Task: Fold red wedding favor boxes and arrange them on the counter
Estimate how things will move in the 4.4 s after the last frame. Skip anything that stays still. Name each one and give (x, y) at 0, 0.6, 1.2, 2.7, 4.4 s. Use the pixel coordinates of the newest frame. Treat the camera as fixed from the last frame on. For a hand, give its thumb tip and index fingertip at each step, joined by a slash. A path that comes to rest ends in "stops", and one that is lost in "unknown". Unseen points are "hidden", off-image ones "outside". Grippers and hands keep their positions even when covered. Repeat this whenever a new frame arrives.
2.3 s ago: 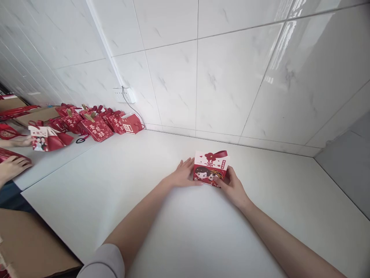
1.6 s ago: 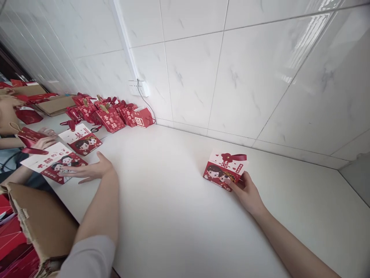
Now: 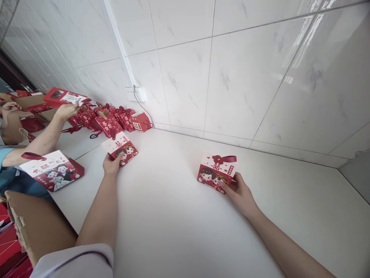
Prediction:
red and pink cartoon couple box with flower and ribbon: (216, 173) (216, 173) (218, 174) (218, 173) (226, 170)
small red and pink cartoon couple box with loop: (120, 149) (174, 164) (188, 166) (188, 166) (195, 161)
left hand: (123, 153)/(117, 153) (165, 173)/(173, 162) (158, 151)/(154, 141) (106, 155)/(100, 158) (189, 156)/(194, 159)
right hand: (221, 181)/(224, 174) (222, 180)/(224, 172) (226, 181)/(231, 168) (240, 173)/(234, 167) (234, 174)/(232, 166)

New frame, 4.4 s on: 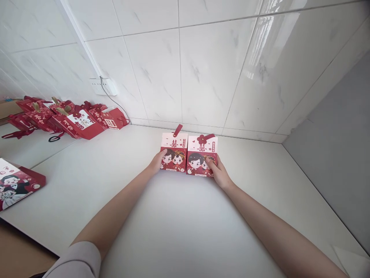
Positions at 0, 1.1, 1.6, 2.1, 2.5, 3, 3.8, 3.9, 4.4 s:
small red and pink cartoon couple box with loop: (174, 152) (177, 153) (174, 150) (174, 144) stops
left hand: (167, 149)/(174, 151) (155, 146)/(160, 139) (176, 157)/(170, 143) (174, 156)/(160, 138) (192, 152)/(193, 144) (188, 146)/(188, 141) (200, 161)/(191, 144) (199, 160)/(192, 145) (196, 155)/(191, 143)
right hand: (207, 158)/(206, 153) (215, 159)/(216, 152) (201, 164)/(209, 151) (203, 161)/(209, 149) (216, 154)/(216, 152) unknown

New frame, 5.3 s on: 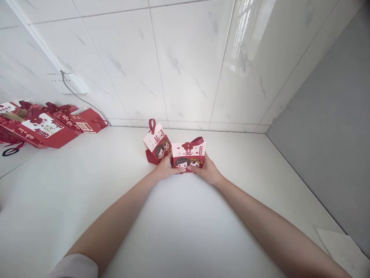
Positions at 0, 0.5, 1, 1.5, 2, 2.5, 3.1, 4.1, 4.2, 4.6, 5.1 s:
red and pink cartoon couple box with flower and ribbon: (188, 157) (185, 157) (187, 153) (190, 162) (191, 165) (193, 164) (193, 159) (198, 151) (198, 151) (191, 157) (191, 156)
red box with clear window and white wedding panel: hidden hidden hidden hidden hidden hidden hidden (24, 175) (24, 175) (24, 175) (22, 164)
left hand: (186, 169)/(183, 154) (170, 151)/(180, 149) (182, 158)/(179, 145) (184, 164)/(183, 153) (185, 164)/(186, 156) (182, 158)/(186, 156) (184, 163)/(186, 158) (179, 160)/(180, 156) (176, 159)/(175, 155) (64, 167)/(26, 174) (29, 156)/(37, 158)
right hand: (188, 167)/(194, 152) (187, 169)/(190, 154) (191, 161)/(194, 150) (200, 150)/(198, 146) (210, 159)/(210, 154) (215, 155)/(211, 158) (209, 147)/(216, 149) (207, 150)/(204, 150) (207, 151)/(205, 150) (200, 164)/(198, 154) (206, 160)/(204, 145)

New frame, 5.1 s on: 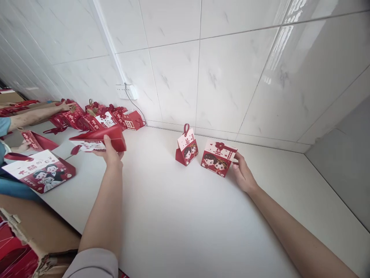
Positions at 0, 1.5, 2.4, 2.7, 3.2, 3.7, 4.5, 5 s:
red box with clear window and white wedding panel: (102, 141) (222, 154) (226, 123) (238, 128) (226, 149) (224, 153) (224, 166) (292, 135)
large red bride and groom box with pink flap: (42, 171) (42, 171) (42, 171) (42, 171) (42, 171) (42, 171) (42, 171) (125, 177)
left hand: (108, 137)/(108, 139) (212, 143)/(232, 141) (201, 139)/(205, 128) (196, 141)/(203, 128) (213, 185)/(220, 180) (207, 190)/(213, 175) (207, 155)/(205, 150) (128, 176)/(115, 181)
right hand: (233, 164)/(233, 151) (223, 182)/(257, 143) (245, 174)/(255, 131) (243, 173)/(236, 143) (265, 152)/(250, 137) (277, 157)/(251, 142) (239, 164)/(230, 150) (284, 143)/(310, 132)

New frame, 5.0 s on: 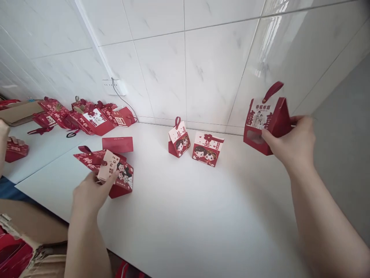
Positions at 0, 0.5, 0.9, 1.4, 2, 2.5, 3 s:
red box with clear window and white wedding panel: (267, 124) (235, 147) (236, 148) (237, 142) stops
large red bride and groom box with pink flap: (116, 174) (126, 173) (164, 164) (202, 151) (212, 128) (224, 148) (233, 152)
left hand: (118, 171)/(106, 177) (125, 175)/(125, 174) (151, 161)/(158, 155) (184, 133)/(193, 136) (199, 153)/(197, 128) (204, 173)/(209, 137) (211, 180)/(206, 128)
right hand: (261, 131)/(283, 120) (235, 151)/(246, 155) (243, 142)/(251, 147) (218, 148)/(201, 151) (220, 151)/(217, 135) (215, 156)/(210, 136) unknown

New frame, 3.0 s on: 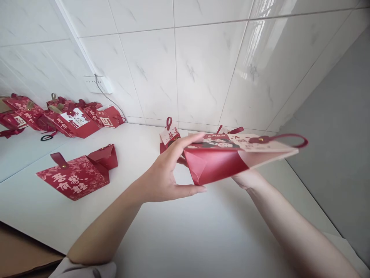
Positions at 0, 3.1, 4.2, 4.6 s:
large red bride and groom box with pink flap: (228, 156) (240, 151) stops
red floral box with white calligraphy: (74, 178) (122, 170) (188, 155) (191, 144)
left hand: (207, 187)/(200, 131) (121, 152)/(115, 149) (165, 125)/(164, 120) (170, 129)/(174, 127)

